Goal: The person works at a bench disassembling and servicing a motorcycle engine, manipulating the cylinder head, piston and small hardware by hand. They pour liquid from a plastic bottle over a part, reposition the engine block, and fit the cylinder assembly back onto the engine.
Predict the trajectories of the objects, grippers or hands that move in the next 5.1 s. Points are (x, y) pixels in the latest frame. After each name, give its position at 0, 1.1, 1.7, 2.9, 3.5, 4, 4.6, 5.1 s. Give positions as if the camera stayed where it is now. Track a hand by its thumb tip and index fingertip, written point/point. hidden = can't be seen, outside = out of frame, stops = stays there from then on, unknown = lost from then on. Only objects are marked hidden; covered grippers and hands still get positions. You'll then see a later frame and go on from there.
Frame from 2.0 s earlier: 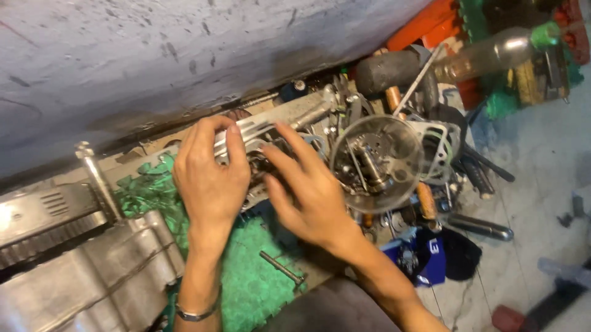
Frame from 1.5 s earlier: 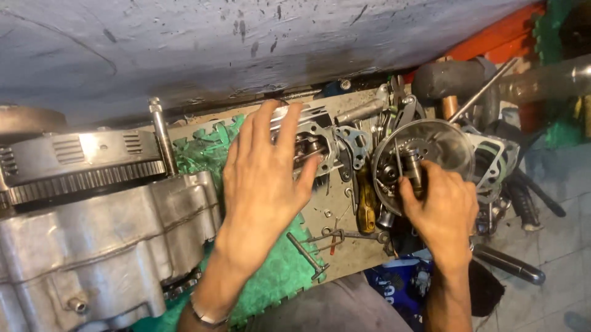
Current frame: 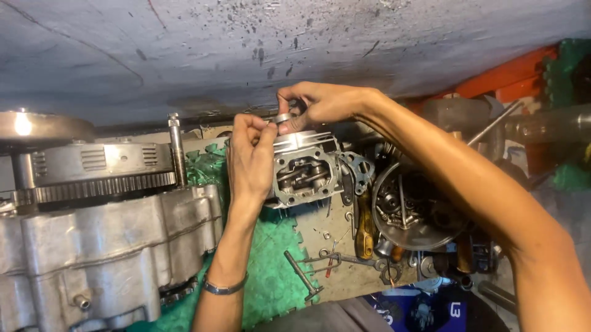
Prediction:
left hand: (269, 124)/(264, 127) (277, 124)/(276, 115) (291, 120)/(278, 122) (306, 151)/(291, 134) (332, 136)/(303, 131) (308, 154)/(296, 137) (304, 169)/(297, 129) (311, 120)/(296, 136)
right hand: (280, 133)/(288, 123) (299, 130)/(294, 118) (294, 110)/(303, 116) (322, 173)/(313, 133) (295, 251)/(303, 196) (280, 241)/(303, 195) (270, 246)/(302, 195) (277, 231)/(299, 209)

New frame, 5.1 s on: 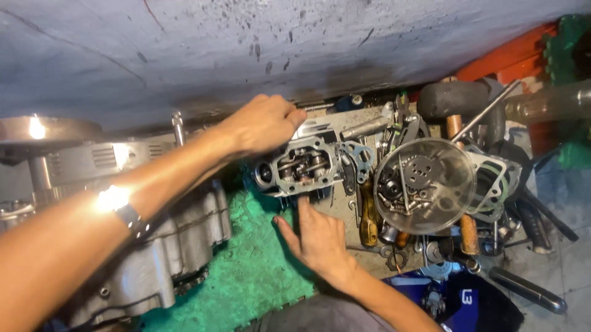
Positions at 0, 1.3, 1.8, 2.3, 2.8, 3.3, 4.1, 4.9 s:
finned aluminium cylinder head: (298, 162) (299, 160) (297, 160) (296, 161) (295, 160) (300, 161) (304, 155) (304, 181)
left hand: (305, 111)/(293, 128) (286, 171)/(303, 129) (294, 142)/(297, 125) (291, 121)/(293, 128) (298, 166)/(285, 123) (314, 114)/(301, 119) (305, 105)/(282, 142) (290, 289)/(272, 252)
right hand: (279, 221)/(300, 199) (307, 193)/(311, 160) (323, 180)/(324, 148) (308, 123)/(298, 118) (303, 175)/(295, 116) (274, 254)/(275, 215) (295, 222)/(301, 209) (320, 219)/(341, 168)

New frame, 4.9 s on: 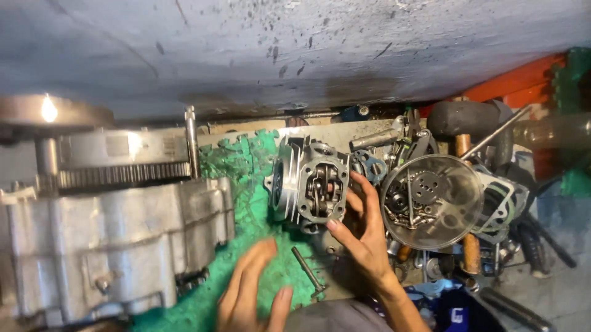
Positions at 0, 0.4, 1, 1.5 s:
left hand: (294, 293)/(277, 254) (273, 217)/(272, 180) (272, 194)/(276, 186) (276, 191)/(279, 170)
right hand: (328, 224)/(352, 174) (336, 215)/(349, 183) (336, 218)/(350, 187) (336, 221)/(349, 190)

